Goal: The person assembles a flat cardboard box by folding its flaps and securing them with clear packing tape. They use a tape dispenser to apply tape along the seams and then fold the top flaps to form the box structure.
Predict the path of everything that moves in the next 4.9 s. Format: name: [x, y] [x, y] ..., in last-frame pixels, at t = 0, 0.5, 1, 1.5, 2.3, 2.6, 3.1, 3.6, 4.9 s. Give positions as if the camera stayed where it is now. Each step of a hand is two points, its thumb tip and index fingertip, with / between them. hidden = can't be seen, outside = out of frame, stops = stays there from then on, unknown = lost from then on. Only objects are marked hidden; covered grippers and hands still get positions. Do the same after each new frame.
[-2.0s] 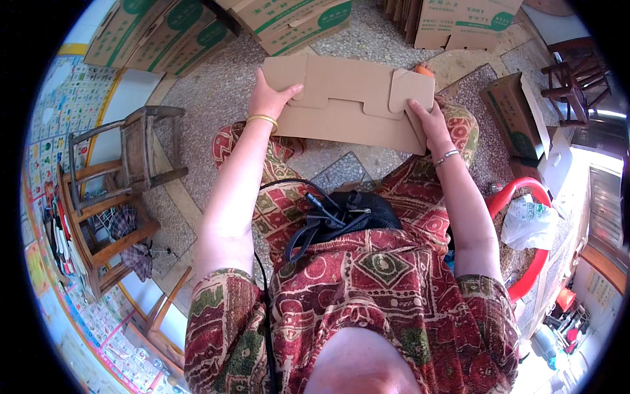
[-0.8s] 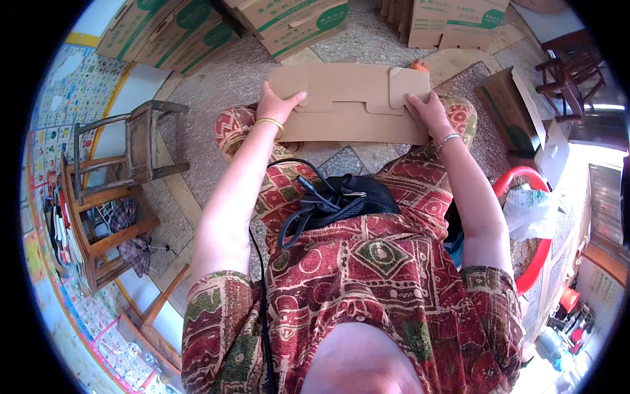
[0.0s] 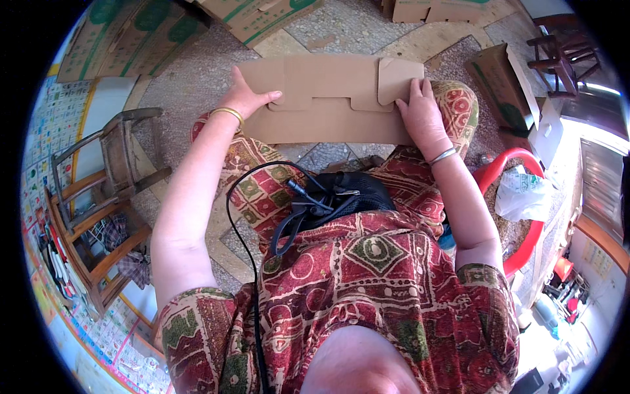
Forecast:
brown cardboard box: [332, 99] [341, 102] [333, 91] [328, 75] [312, 83] [316, 86] [325, 84] [328, 80] [317, 77]
blue and orange tape dispenser with yellowish tape roll: hidden hidden hidden [429, 172] [429, 172] [420, 173] [409, 174] [397, 178] [427, 171]
left hand: [277, 95]/[237, 67] [281, 101]/[265, 54] [288, 67]/[273, 33] [364, 66]/[374, 40] [360, 63]/[376, 46] [358, 61]/[379, 46] [349, 57]/[372, 41] [344, 58]/[368, 39] [336, 43]/[356, 28]
right hand: [399, 100]/[416, 78] [409, 108]/[408, 88] [392, 97]/[394, 76] [352, 100]/[361, 75] [358, 95]/[359, 89] [451, 105]/[447, 94] [418, 177]/[417, 174] [377, 184]/[389, 173] [431, 180]/[435, 167]

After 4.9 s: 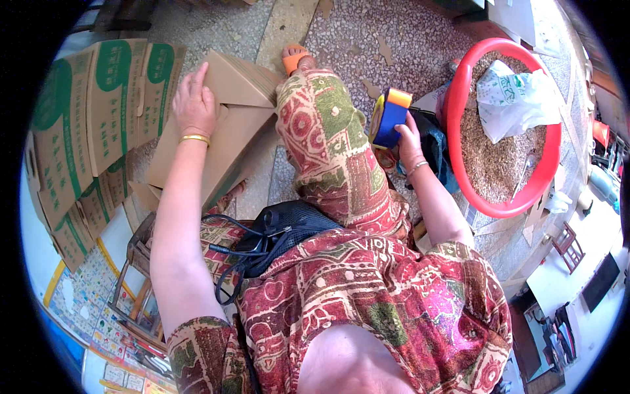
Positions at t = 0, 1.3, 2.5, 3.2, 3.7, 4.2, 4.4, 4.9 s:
brown cardboard box: [212, 130] [227, 143] [224, 137] [215, 157] [220, 137] [223, 141] [220, 143] [225, 129]
blue and orange tape dispenser with yellowish tape roll: [390, 118] [342, 189] [283, 129] [271, 98] [239, 126] [189, 159] [184, 163] [188, 160]
left hand: [205, 89]/[206, 64] [264, 86]/[263, 57] [256, 137]/[244, 108] [170, 150]/[148, 150] [209, 135]/[184, 127] [208, 145]/[197, 135] [188, 144]/[186, 135] [184, 121]/[188, 117]
right hand: [397, 126]/[399, 107] [417, 161]/[375, 117] [355, 87]/[317, 56] [322, 55]/[299, 52] [284, 67]/[256, 54] [187, 131]/[184, 114] [182, 133]/[180, 117] [192, 120]/[187, 112]

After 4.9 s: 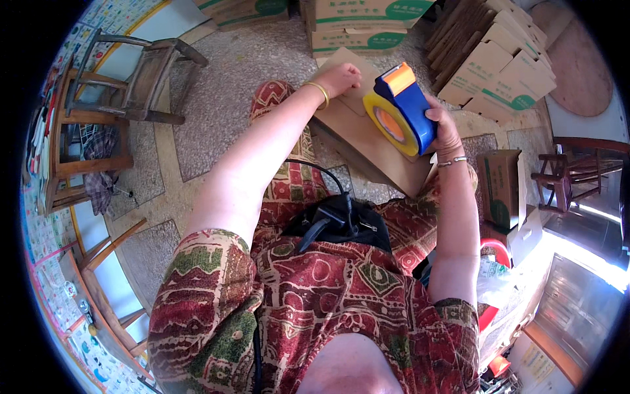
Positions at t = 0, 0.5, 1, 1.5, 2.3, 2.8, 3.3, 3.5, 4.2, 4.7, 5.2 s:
brown cardboard box: [374, 122] [365, 136] [374, 134] [373, 131] [382, 125] [381, 126] [403, 136] stops
blue and orange tape dispenser with yellowish tape roll: [400, 112] [384, 124] [388, 133] [382, 142] [376, 138] [375, 136] [371, 127] [372, 130] [373, 151] [377, 172] [381, 164]
left hand: [361, 79]/[358, 80] [342, 89]/[342, 76] [356, 85]/[356, 88] [357, 99]/[354, 84] [362, 93]/[364, 105] [367, 93]/[367, 100] [357, 94]/[356, 92] [356, 94]/[347, 93] [353, 95]/[348, 108] [359, 138]/[342, 142] [360, 142]/[342, 144]
right hand: [430, 110]/[405, 92] [418, 113]/[395, 109] [426, 123]/[400, 112] [423, 132]/[391, 112] [418, 131]/[392, 117] [416, 126]/[389, 112] [412, 118]/[382, 100] [409, 120]/[380, 102] [413, 148]/[380, 125] [407, 179]/[382, 147] [381, 198]/[410, 154]

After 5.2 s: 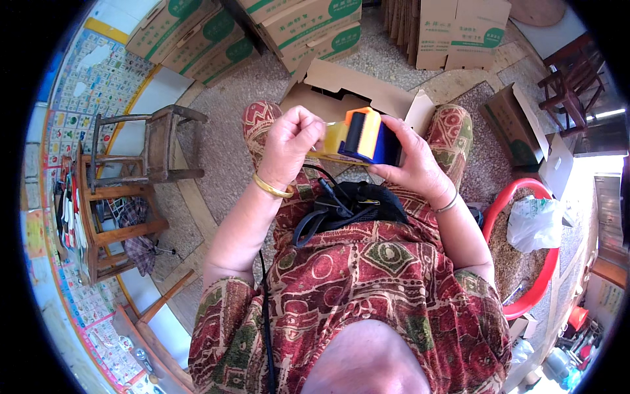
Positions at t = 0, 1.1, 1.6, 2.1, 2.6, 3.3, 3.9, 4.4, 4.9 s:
blue and orange tape dispenser with yellowish tape roll: [356, 139] [391, 132] [408, 137] [408, 148] [405, 160] [402, 150] [425, 144] [469, 128] [426, 155]
left hand: [320, 124]/[308, 133] [289, 106]/[286, 116] [276, 111]/[272, 124] [241, 98]/[234, 113] [221, 97]/[218, 112] [211, 110]/[208, 119] [234, 106]/[226, 117] [255, 46]/[249, 55] [264, 70]/[254, 80]
right hand: [372, 171]/[380, 118] [402, 173]/[436, 104] [423, 165]/[438, 115] [430, 171]/[424, 109] [424, 186]/[414, 120] [430, 175]/[418, 126] [446, 161]/[449, 116] [488, 142]/[488, 91] [437, 155]/[425, 117]

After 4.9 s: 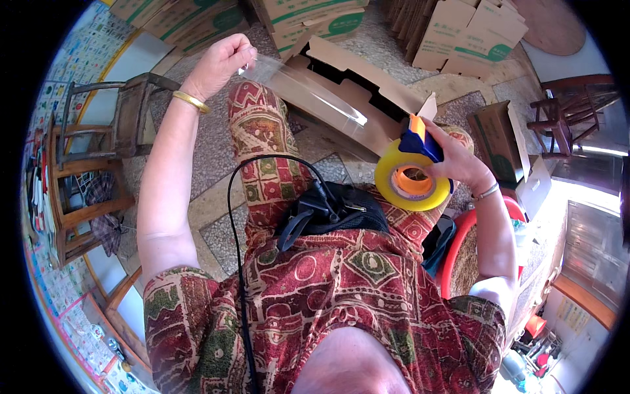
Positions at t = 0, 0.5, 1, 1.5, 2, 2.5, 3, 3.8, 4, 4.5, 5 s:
brown cardboard box: [349, 97] [349, 97] [349, 97] [342, 93] [343, 94] [348, 98] [339, 97] [333, 94] [335, 91] [338, 88] [313, 94]
blue and orange tape dispenser with yellowish tape roll: [414, 167] [414, 158] [409, 166] [400, 170] [396, 174] [397, 174] [393, 176] [398, 148] [387, 132] [345, 118] [352, 130]
left hand: [255, 51]/[241, 61] [268, 60]/[255, 62] [372, 71]/[356, 64] [363, 108]/[356, 103] [338, 99]/[329, 94] [302, 60]/[289, 62] [296, 68]/[283, 70] [305, 66]/[300, 73] [309, 62]/[309, 70] [309, 64]/[314, 71] [295, 54]/[296, 59]
right hand: [426, 171]/[420, 127] [424, 156]/[416, 108] [419, 169]/[409, 117] [406, 177]/[394, 132] [404, 174]/[388, 130] [406, 178]/[392, 128] [404, 178]/[390, 133] [416, 147]/[402, 111] [404, 127]/[390, 96] [354, 112]/[330, 74] [361, 120]/[338, 88]

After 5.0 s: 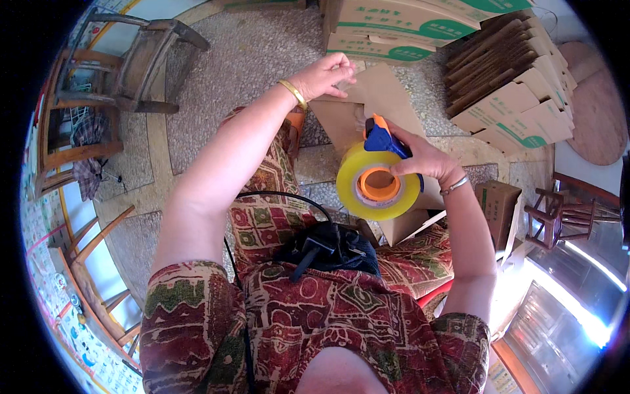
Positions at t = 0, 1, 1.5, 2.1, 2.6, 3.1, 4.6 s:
brown cardboard box: [379, 143] [379, 143] [379, 143] [379, 143] [379, 143] [376, 155] [389, 165]
blue and orange tape dispenser with yellowish tape roll: [379, 173] [367, 184] [414, 198] [435, 178] [443, 197] [433, 198] [427, 195]
left hand: [352, 72]/[349, 76] [339, 70]/[330, 72] [348, 63]/[344, 66] [342, 61]/[342, 65] [348, 66]/[346, 74] [353, 76]/[344, 78] [367, 90]/[348, 80]
right hand: [393, 172]/[379, 124] [383, 191]/[374, 146] [428, 216]/[449, 162] [450, 202]/[476, 139] [446, 206]/[476, 159] [429, 200]/[458, 165] [428, 193]/[444, 170]

